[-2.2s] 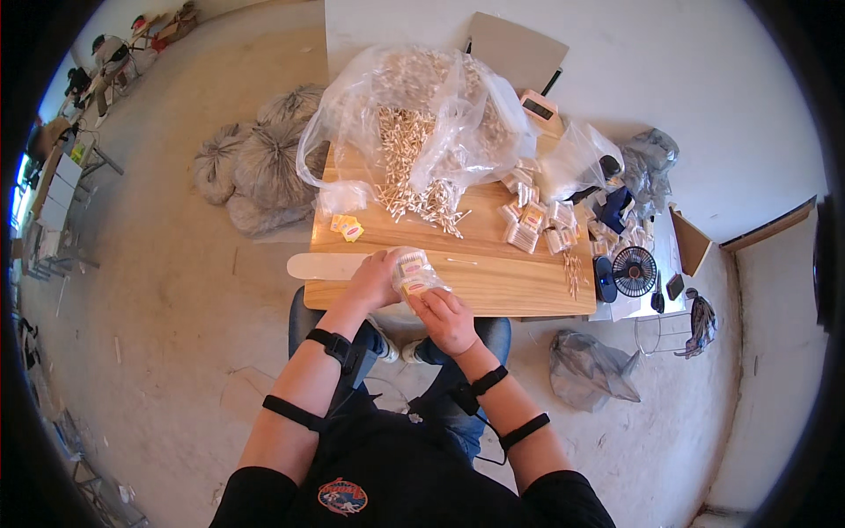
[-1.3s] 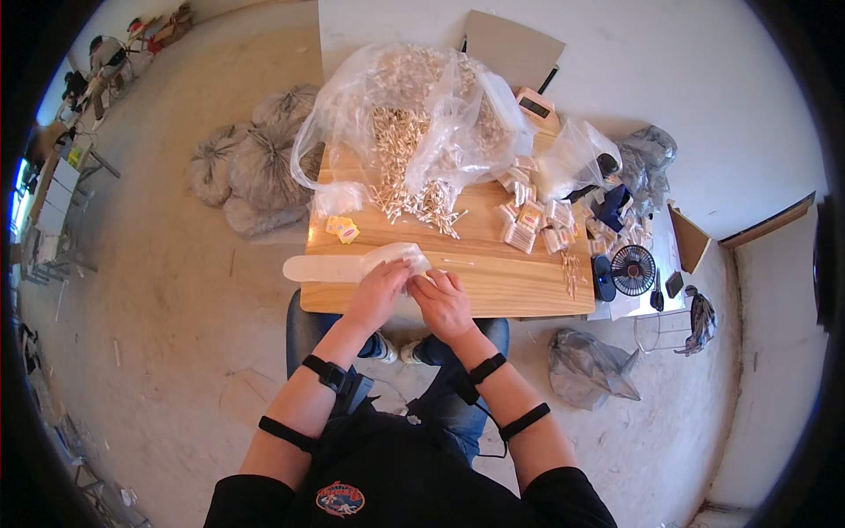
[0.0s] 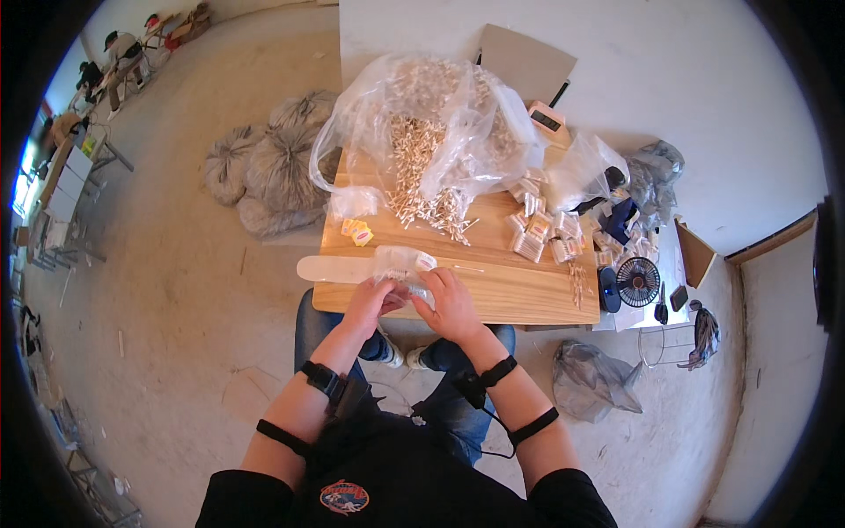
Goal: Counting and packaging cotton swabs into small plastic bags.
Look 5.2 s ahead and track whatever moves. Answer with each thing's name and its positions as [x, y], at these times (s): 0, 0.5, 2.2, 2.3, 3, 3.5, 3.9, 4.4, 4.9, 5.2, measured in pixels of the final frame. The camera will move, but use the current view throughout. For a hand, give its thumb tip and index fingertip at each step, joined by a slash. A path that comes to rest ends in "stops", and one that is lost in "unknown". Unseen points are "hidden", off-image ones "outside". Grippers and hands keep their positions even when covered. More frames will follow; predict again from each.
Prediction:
clear plastic bag of cotton swab packs: [403, 268] [422, 277] [440, 264] [438, 270] [425, 272] [424, 253] [417, 249] [427, 253] [420, 253] [433, 252]
left hand: [392, 280]/[402, 282] [376, 247]/[372, 250] [381, 274]/[383, 279] [386, 271]/[388, 276] [386, 267]/[393, 276] [392, 264]/[395, 255] [408, 261]/[409, 249] [417, 250]/[412, 231] [421, 249]/[414, 232] [421, 242]/[413, 224]
right hand: [418, 295]/[423, 278] [450, 273]/[457, 277] [453, 226]/[462, 235] [452, 229]/[465, 237] [431, 234]/[445, 238] [465, 225]/[458, 232] [452, 259]/[445, 249] [450, 246]/[436, 236] [446, 252]/[429, 243] [453, 245]/[458, 234]

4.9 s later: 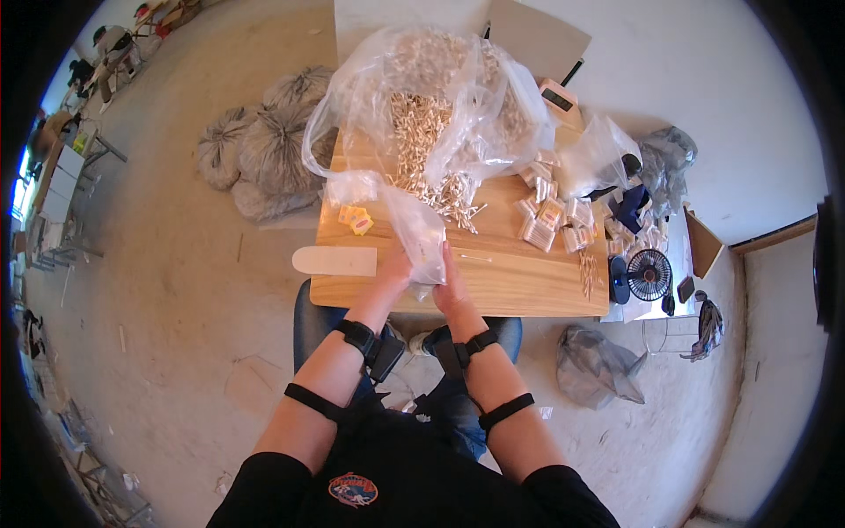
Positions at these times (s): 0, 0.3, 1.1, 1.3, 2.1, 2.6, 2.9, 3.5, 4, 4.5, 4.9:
clear plastic bag of cotton swab packs: [422, 240] [436, 241] [458, 266] [465, 270] [460, 271] [448, 273] [438, 272] [425, 272] [432, 270] stops
left hand: [424, 235]/[416, 216] [424, 229]/[415, 209] [405, 248]/[414, 253] [426, 261]/[425, 256] [439, 267]/[413, 251] [425, 261]/[414, 249] [417, 257]/[417, 263] [394, 257]/[392, 248] [413, 265]/[401, 246] [413, 303]/[403, 302] [422, 299]/[414, 298]
right hand: [450, 240]/[432, 229] [459, 235]/[463, 220] [499, 268]/[505, 254] [508, 276]/[518, 262] [488, 260]/[485, 258] [469, 254]/[461, 256] [460, 255]/[459, 257] [450, 253]/[450, 251] [453, 245]/[452, 245] [460, 251]/[460, 249] [463, 255]/[463, 251]

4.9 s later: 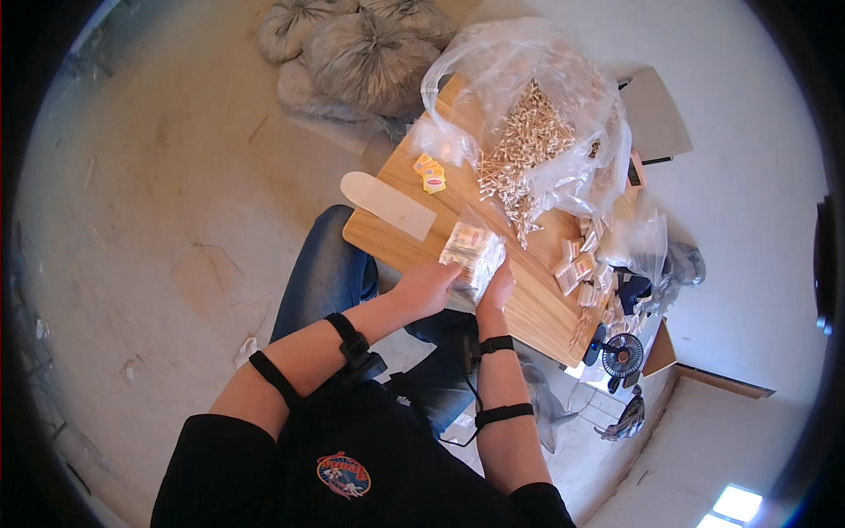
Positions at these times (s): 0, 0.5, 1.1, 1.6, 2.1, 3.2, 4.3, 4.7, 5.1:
clear plastic bag of cotton swab packs: [473, 257] [477, 254] [477, 266] [472, 268] [471, 262] [480, 272] [500, 272] [518, 279] [514, 285]
left hand: [454, 284]/[446, 280] [478, 278]/[455, 223] [468, 252]/[456, 229] [474, 236]/[465, 217] [480, 249]/[485, 220] [475, 259]/[494, 239] [506, 249]/[485, 236] [495, 295]/[487, 269] [495, 270]/[483, 264]
right hand: [497, 258]/[496, 253] [493, 260]/[495, 254] [500, 256]/[490, 247] [486, 258]/[485, 253] [481, 251]/[482, 249] [484, 267]/[485, 274] [531, 279]/[530, 274] [524, 313]/[527, 303] [521, 319]/[526, 310]

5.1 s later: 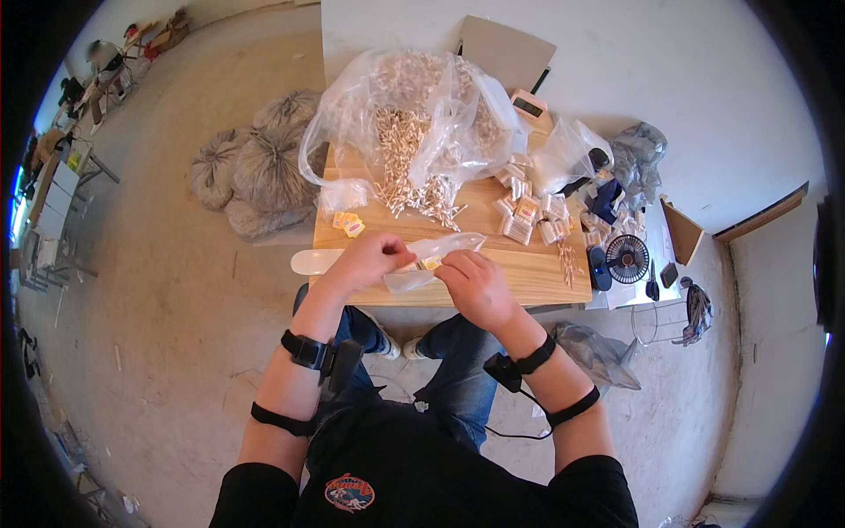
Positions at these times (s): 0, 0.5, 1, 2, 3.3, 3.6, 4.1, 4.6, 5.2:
small pack of cotton swabs: [516, 231] [516, 231] [516, 231] [500, 241] hidden hidden hidden hidden hidden
small pack of cotton swabs with orange label: [526, 210] [526, 210] [526, 210] [526, 210] [526, 210] [526, 210] [521, 216] [508, 220] hidden
left hand: [411, 260]/[401, 262] [405, 249]/[392, 251] [400, 253]/[391, 260] [382, 261]/[374, 264] [398, 286]/[393, 263] [385, 277]/[379, 261] [388, 277]/[377, 272] [401, 263]/[389, 256] [411, 253]/[400, 257]
right hand: [446, 282]/[443, 273] [427, 270]/[422, 267] [406, 274]/[408, 271] [504, 260]/[506, 245] [407, 293]/[399, 284] [462, 248]/[452, 241] [507, 231]/[512, 221] [522, 231]/[530, 221] [426, 272]/[424, 265]

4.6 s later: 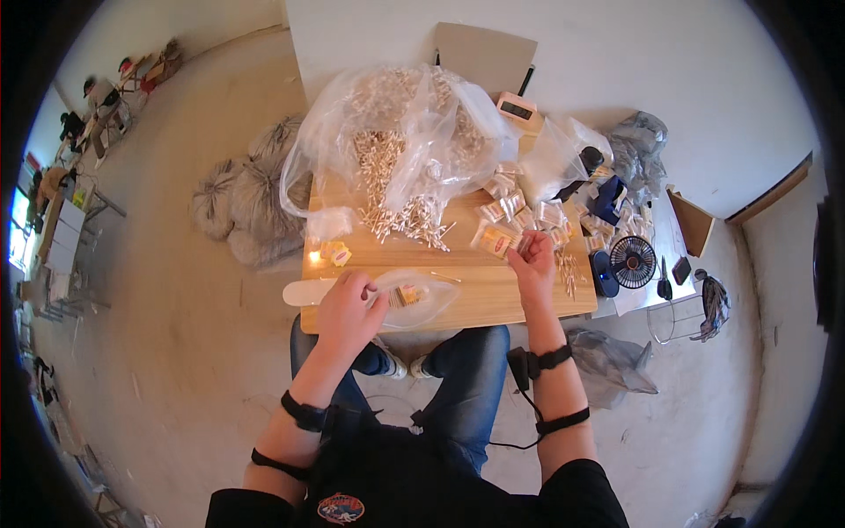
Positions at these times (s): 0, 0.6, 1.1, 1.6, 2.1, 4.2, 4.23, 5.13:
small pack of cotton swabs: [547, 244] [547, 244] [547, 244] [547, 244] [546, 244] [499, 265] stops
left hand: [381, 295]/[368, 290] [391, 285]/[380, 289] [390, 287]/[379, 291] [387, 290]/[377, 291] [370, 291]/[359, 294] [381, 274]/[373, 281] [381, 274]/[373, 281] [387, 279]/[379, 285]
right hand: [512, 249]/[520, 237] [412, 300]/[409, 293] [411, 306]/[407, 301] [415, 313]/[409, 308] [535, 249]/[559, 239] [398, 292]/[392, 282] [395, 293]/[390, 283] [391, 303]/[390, 302]

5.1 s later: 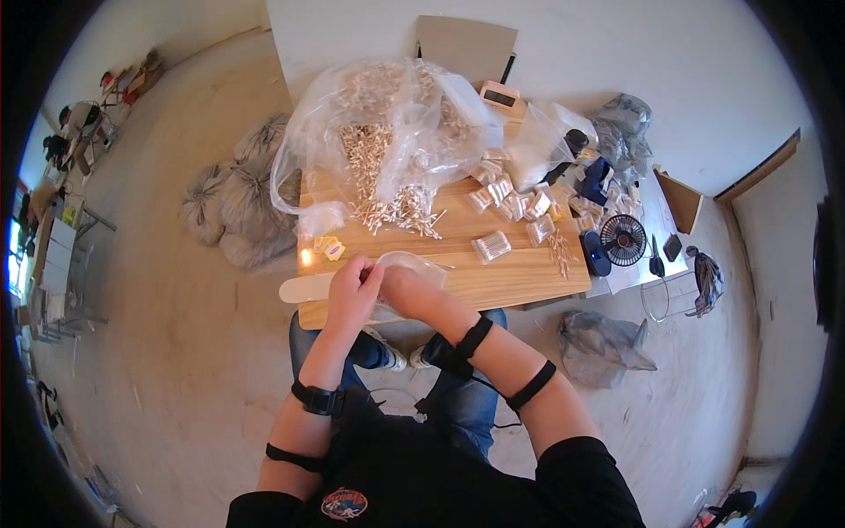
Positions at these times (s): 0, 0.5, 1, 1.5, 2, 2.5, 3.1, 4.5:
clear plastic bag of cotton swab packs: [405, 275] [405, 283] [405, 281] [403, 279] [411, 271] [401, 279] [393, 288] [398, 282]
small pack of cotton swabs: [491, 247] [491, 247] [500, 232] hidden hidden hidden hidden hidden
small pack of cotton swabs: [540, 230] [540, 230] [540, 230] [540, 230] [540, 230] [540, 230] [540, 228] [415, 285]
left hand: [379, 267]/[371, 274] [374, 271]/[364, 276] [377, 271]/[366, 271] [387, 267]/[377, 267] [393, 278]/[384, 279] [377, 274]/[370, 277] [362, 279]/[355, 282] [379, 267]/[371, 270]
right hand: [385, 292]/[383, 291] [496, 244]/[487, 224] [497, 253]/[501, 239] [414, 286]/[408, 276] [409, 298]/[407, 295] [393, 297]/[386, 290] [526, 241]/[540, 219] [433, 285]/[423, 267]

